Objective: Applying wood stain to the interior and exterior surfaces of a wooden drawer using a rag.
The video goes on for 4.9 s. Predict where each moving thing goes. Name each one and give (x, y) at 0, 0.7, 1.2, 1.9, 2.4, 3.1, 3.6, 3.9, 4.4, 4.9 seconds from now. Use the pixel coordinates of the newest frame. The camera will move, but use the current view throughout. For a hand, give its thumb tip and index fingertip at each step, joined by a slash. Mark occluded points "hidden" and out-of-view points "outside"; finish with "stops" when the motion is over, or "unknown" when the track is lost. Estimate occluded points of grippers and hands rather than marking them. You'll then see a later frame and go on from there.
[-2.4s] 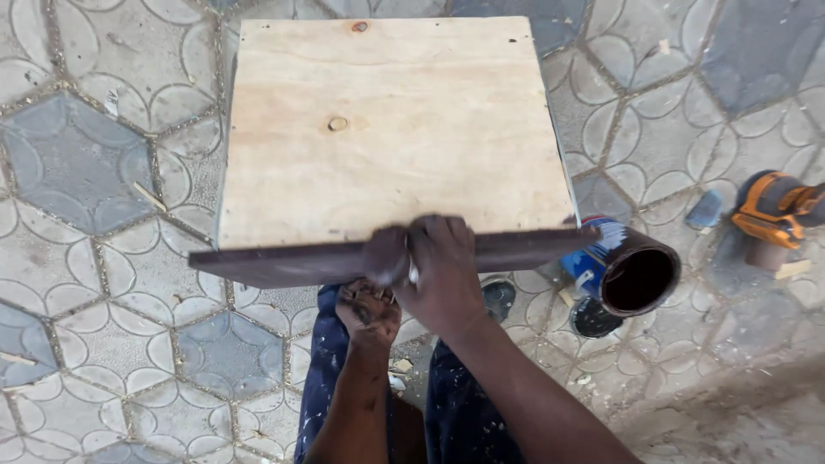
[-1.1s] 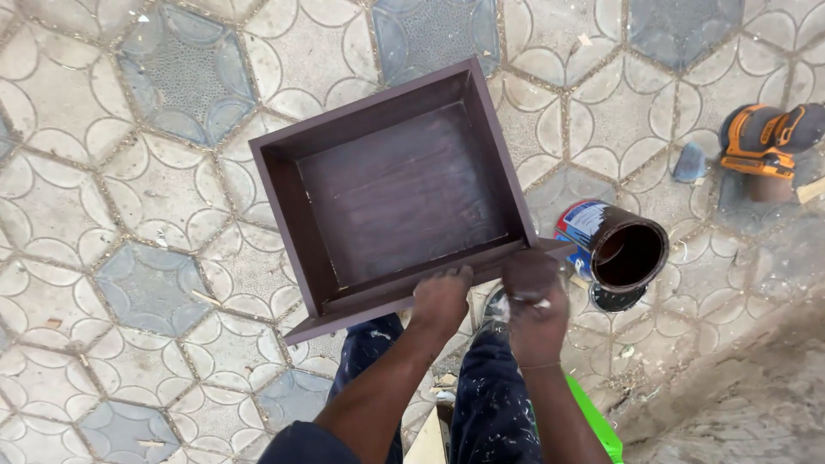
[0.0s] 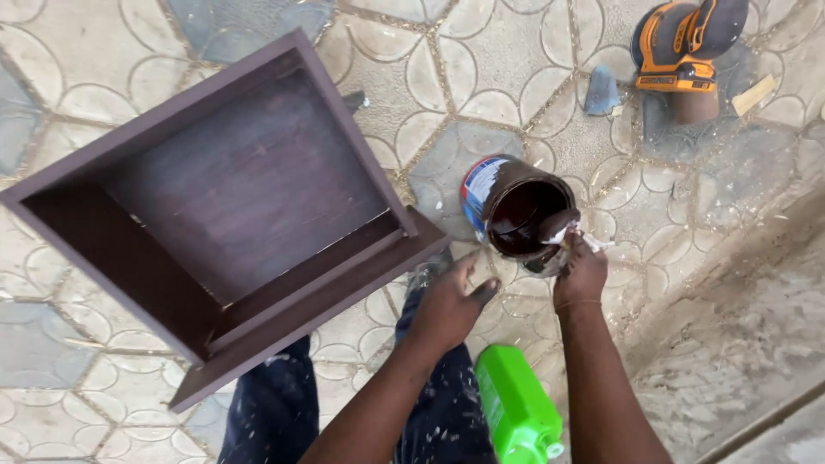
dark-stained wooden drawer: (226, 206) (251, 221) (287, 250) (275, 249) stops
stain-soaked rag pad: (567, 232) (550, 215) (587, 258) (499, 291) (514, 293) (484, 278) (467, 265) (451, 263) (460, 266) (488, 239)
open blue can of wood stain: (518, 209) (518, 209) (518, 209) (518, 209) (519, 205) (528, 204) (507, 201) (485, 193) (486, 173) (486, 173)
left hand: (493, 281)/(472, 257) (423, 267)/(423, 239) (421, 326)/(431, 301) (504, 321)/(491, 303) (518, 305)/(519, 302) (490, 290)/(487, 296) (476, 277)/(473, 291) (456, 275)/(462, 282) (466, 289)/(457, 270) (461, 295)/(468, 287)
right hand: (585, 238)/(570, 229) (550, 212)/(553, 209) (592, 260)/(597, 257) (493, 306)/(495, 295) (524, 253)/(526, 239) (530, 270)/(552, 230) (530, 273)/(544, 230) (514, 255)/(532, 225) (487, 270)/(499, 252) (491, 234)/(480, 238)

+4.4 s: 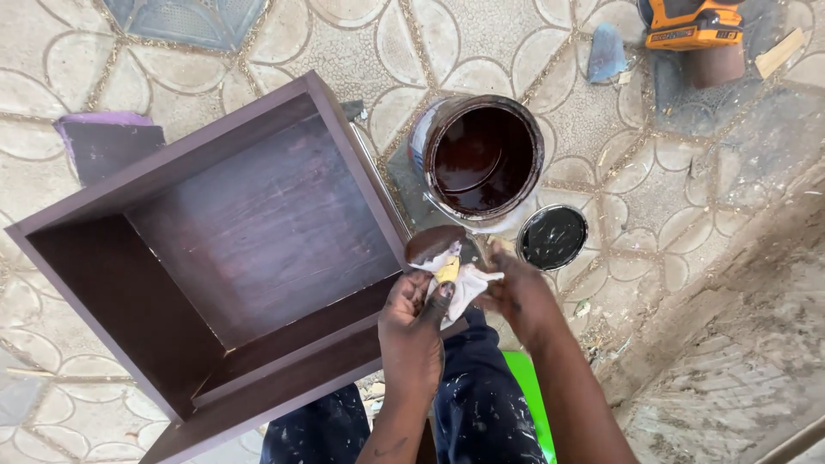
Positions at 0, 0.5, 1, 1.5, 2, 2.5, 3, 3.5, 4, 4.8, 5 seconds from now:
stain-soaked rag pad: (445, 262) (477, 226) (470, 140) (468, 147) (479, 170) (477, 183) (464, 192) (484, 188) (473, 151) (471, 142) (475, 165)
left hand: (452, 290)/(441, 268) (446, 298)/(455, 288) (469, 295)/(447, 242) (442, 286)/(434, 247) (431, 284)/(436, 259) (417, 290)/(426, 263) (422, 293)/(430, 268) (433, 286)/(442, 265) (444, 279)/(436, 243) (431, 277)/(424, 247) (425, 275)/(423, 246)
right hand: (480, 266)/(494, 244) (481, 220)/(467, 226) (467, 145)/(475, 130) (467, 146)/(467, 137) (495, 151)/(479, 154) (474, 169)/(466, 176) (465, 182)/(466, 179) (492, 190)/(486, 174) (477, 152)/(491, 138) (468, 144)/(472, 135) (483, 145)/(477, 142)

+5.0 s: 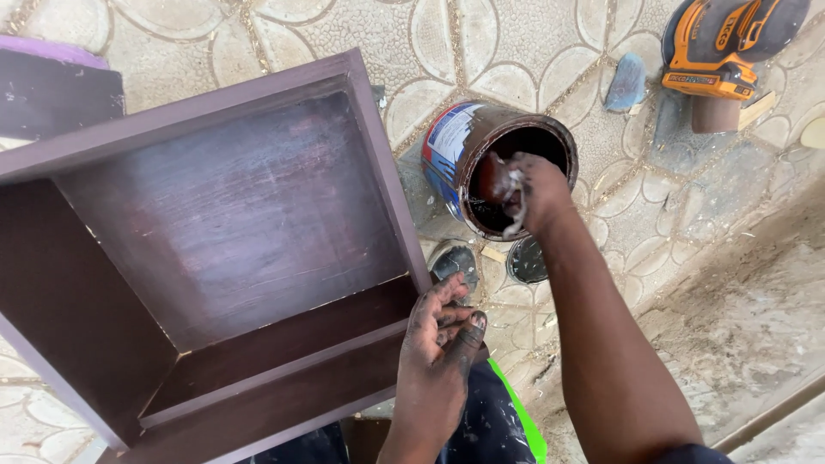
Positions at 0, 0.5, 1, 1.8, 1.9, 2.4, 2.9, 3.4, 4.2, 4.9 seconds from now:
stain-soaked rag pad: (500, 184) (503, 206) (513, 202) (522, 201) (518, 201) (413, 263) (101, 181) (280, 127) (150, 274) (306, 116)
left hand: (477, 317)/(465, 279) (467, 325)/(460, 286) (430, 336)/(430, 298) (394, 352)/(403, 326) (391, 352)/(402, 318) (229, 349)/(227, 328) (127, 367)/(131, 335) (37, 397)/(51, 364) (27, 406)/(27, 379) (40, 394)/(26, 376)
right hand: (513, 165)/(505, 160) (504, 187)/(492, 196) (499, 173)/(500, 190) (518, 187)/(525, 188) (516, 183)/(518, 188) (412, 247)/(393, 234) (139, 201)/(116, 182) (284, 148)/(279, 135) (172, 306)/(160, 267) (306, 140)/(312, 151)

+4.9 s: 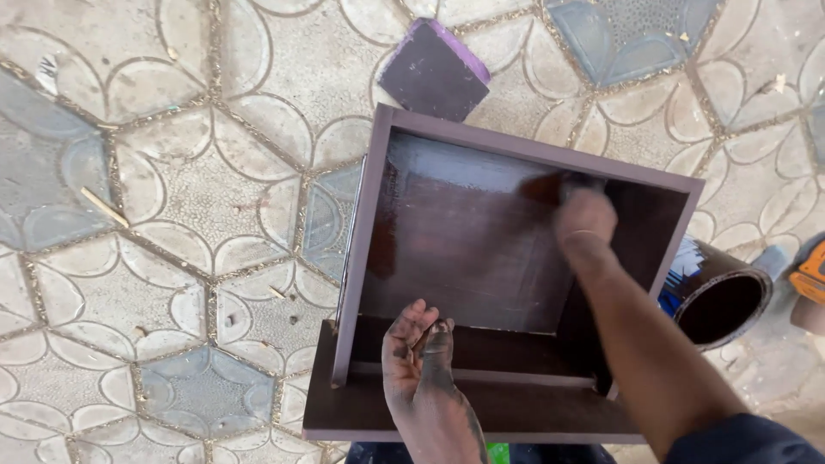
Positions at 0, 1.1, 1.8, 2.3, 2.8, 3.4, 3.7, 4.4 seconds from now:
stain-soaked rag pad: (575, 188) (412, 160) (417, 297) (760, 351) (684, 292) (665, 276) (676, 283) (695, 322)
left hand: (441, 333)/(423, 311) (324, 369)/(314, 356) (415, 369)/(407, 352) (755, 450)/(757, 432) (787, 448)/(779, 432) (775, 437)/(771, 421) (765, 434)/(766, 416) (758, 433)/(757, 415)
right hand: (565, 205)/(556, 212) (429, 186)/(423, 188) (421, 317)/(418, 317) (749, 350)/(774, 341) (688, 292)/(713, 284) (670, 283)/(671, 267) (686, 291)/(679, 277) (692, 305)/(677, 307)

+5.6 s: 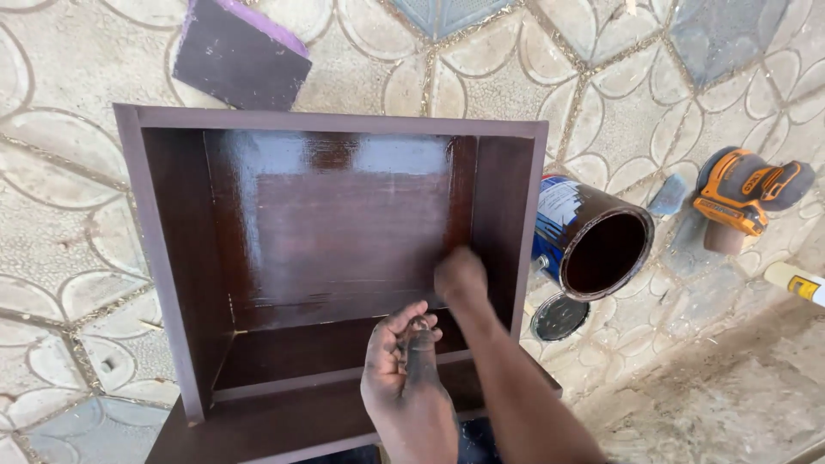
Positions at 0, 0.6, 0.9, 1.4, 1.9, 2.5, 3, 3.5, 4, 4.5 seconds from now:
stain-soaked rag pad: (442, 286) (333, 148) (467, 146) (437, 309) (441, 228) (417, 159) (520, 296) (570, 232) (571, 236) (583, 275)
left hand: (420, 326)/(424, 308) (377, 326)/(378, 303) (379, 328)/(381, 309) (373, 319)/(380, 305) (361, 323)/(363, 310) (282, 349)/(286, 335) (440, 360)/(450, 349) (629, 408)/(628, 385) (587, 383)/(584, 358) (581, 378)/(583, 355)
right hand: (451, 259)/(443, 264) (344, 175)/(331, 172) (458, 167)/(454, 166) (436, 309)/(439, 316) (435, 242)/(435, 226) (402, 164)/(409, 161) (508, 293)/(532, 271) (573, 235)/(573, 223) (583, 245)/(575, 227) (583, 256)/(576, 260)

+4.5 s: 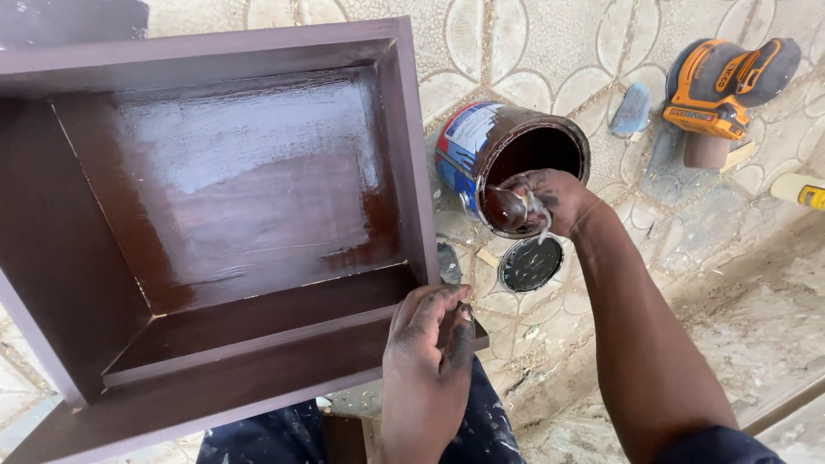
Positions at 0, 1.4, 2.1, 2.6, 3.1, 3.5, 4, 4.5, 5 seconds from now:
stain-soaked rag pad: (518, 210) (161, 212) (280, 145) (325, 186) (342, 207) (225, 261) (181, 272) (543, 188) (511, 158)
left hand: (460, 317)/(469, 291) (75, 361)/(70, 350) (18, 371)/(51, 345) outside/(19, 349) (5, 379)/(31, 354) (32, 372)/(52, 346) (84, 361)/(80, 346) (514, 363)/(507, 308) (512, 337)/(503, 289)
right hand: (517, 189)/(508, 194) (191, 221)/(167, 200) (264, 161)/(249, 136) (288, 193)/(287, 171) (205, 249)/(209, 250) (241, 262)/(244, 266) (179, 273)/(190, 255) (534, 187)/(548, 171) (508, 163)/(512, 147)

